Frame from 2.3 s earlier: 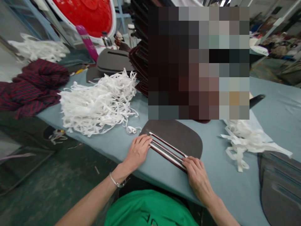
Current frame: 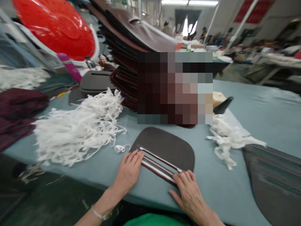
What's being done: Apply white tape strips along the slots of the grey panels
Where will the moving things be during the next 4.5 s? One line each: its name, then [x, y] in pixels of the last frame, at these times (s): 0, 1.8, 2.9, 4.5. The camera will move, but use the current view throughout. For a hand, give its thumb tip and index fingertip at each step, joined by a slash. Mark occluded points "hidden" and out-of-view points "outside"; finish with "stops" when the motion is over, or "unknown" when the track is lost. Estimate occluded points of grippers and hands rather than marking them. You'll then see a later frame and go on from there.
grey slotted panel: [277, 183] outside hidden [167, 182]
left hand: [139, 164]/[146, 155] [201, 194]/[204, 192] [266, 209]/[265, 211] [149, 165]/[146, 161]
right hand: [172, 190]/[172, 178] [280, 217]/[273, 206] unknown

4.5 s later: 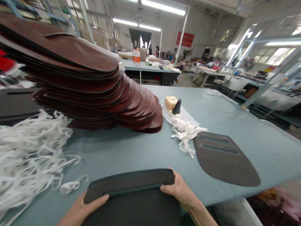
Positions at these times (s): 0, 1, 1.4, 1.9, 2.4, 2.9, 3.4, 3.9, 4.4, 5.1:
grey slotted panel: [132, 201] [139, 205] stops
white tape strip: hidden [182, 145] [165, 148] [156, 153] [133, 157] [120, 165] [107, 176] [128, 193] [108, 198] [102, 203]
left hand: [108, 192]/[108, 187] [182, 143]/[183, 147] [161, 149]/[163, 155] [157, 150]/[159, 154] [136, 157]/[139, 160] [130, 157]/[134, 159] [119, 166]/[123, 170] [126, 190]/[128, 198] [103, 198]/[100, 199] [95, 197]/[93, 193]
right hand: [162, 189]/[163, 176] [186, 150]/[182, 146] [190, 138]/[186, 131] [168, 155]/[167, 139] [175, 136]/[174, 135] [171, 140]/[167, 131] [181, 127]/[181, 126] [147, 185]/[152, 191] [141, 183]/[144, 188] [142, 187]/[145, 191]

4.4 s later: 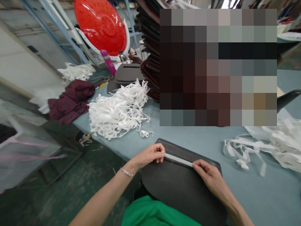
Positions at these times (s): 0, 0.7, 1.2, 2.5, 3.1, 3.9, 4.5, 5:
white tape strip: [179, 159] [173, 161] [187, 153] [207, 149] [188, 138] [182, 152] stops
left hand: [166, 155]/[163, 154] [163, 151]/[160, 147] [162, 144]/[162, 146] [162, 147]/[166, 145] [172, 146]/[175, 139] [168, 140]/[173, 132] [167, 142]/[171, 134] [166, 142]/[170, 136]
right hand: [195, 165]/[195, 171] [197, 170]/[197, 174] [212, 167]/[212, 169] [218, 165]/[217, 169] [195, 156]/[193, 156] [174, 139]/[170, 135] [207, 169]/[200, 160] [220, 178]/[213, 172]

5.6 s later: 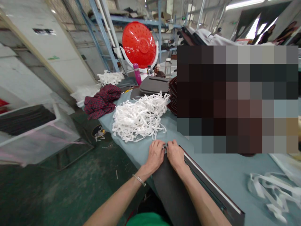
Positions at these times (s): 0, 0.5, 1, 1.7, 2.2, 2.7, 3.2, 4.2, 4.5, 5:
white tape strip: [165, 148] [177, 151] [183, 168] [177, 158] [204, 187] [191, 177] [199, 177] [202, 177] [206, 179] [205, 179]
left hand: [163, 149]/[166, 145] [165, 143]/[170, 142] [178, 157]/[184, 152] [155, 129]/[160, 123] [189, 172]/[186, 176] [172, 164]/[171, 168] [174, 159]/[174, 162] [175, 159]/[176, 160] [180, 174]/[185, 165] [192, 190]/[194, 173]
right hand: [168, 146]/[168, 144] [188, 162]/[186, 166] [196, 173]/[192, 174] [192, 162]/[188, 160] [223, 205]/[217, 195] [213, 191]/[210, 193] [225, 199]/[223, 202] [227, 199]/[225, 205] [230, 202]/[228, 208] [228, 202]/[227, 205]

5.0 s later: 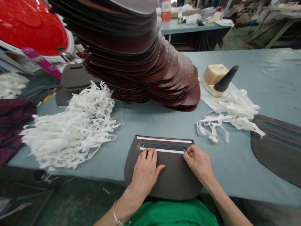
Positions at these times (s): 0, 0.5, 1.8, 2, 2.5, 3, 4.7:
grey slotted panel: [164, 166] [164, 166] [164, 166] [164, 166] [164, 166] [164, 166] [148, 162]
white tape strip: [164, 139] [164, 139] [164, 139] [164, 139] [164, 139] [164, 139] [147, 187]
white tape strip: [165, 151] [158, 153] [151, 152] [151, 152] [151, 152] [151, 152] [146, 172]
left hand: [161, 165]/[159, 149] [151, 154]/[151, 147] [138, 146]/[143, 140] [139, 147]/[143, 141] [138, 148]/[144, 142] [139, 148]/[145, 143] [122, 148]/[130, 141]
right hand: [188, 153]/[188, 155] [175, 156]/[170, 156] [144, 145]/[141, 144] [159, 153]/[156, 150] [167, 155]/[164, 153] [170, 161]/[166, 155] [147, 153]/[145, 151]

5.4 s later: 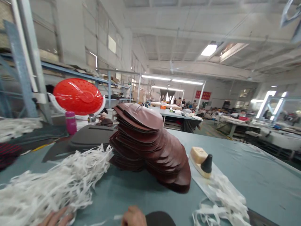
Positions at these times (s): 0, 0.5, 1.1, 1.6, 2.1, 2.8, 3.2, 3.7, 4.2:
white tape strip: [115, 218] outside outside outside outside outside outside outside outside

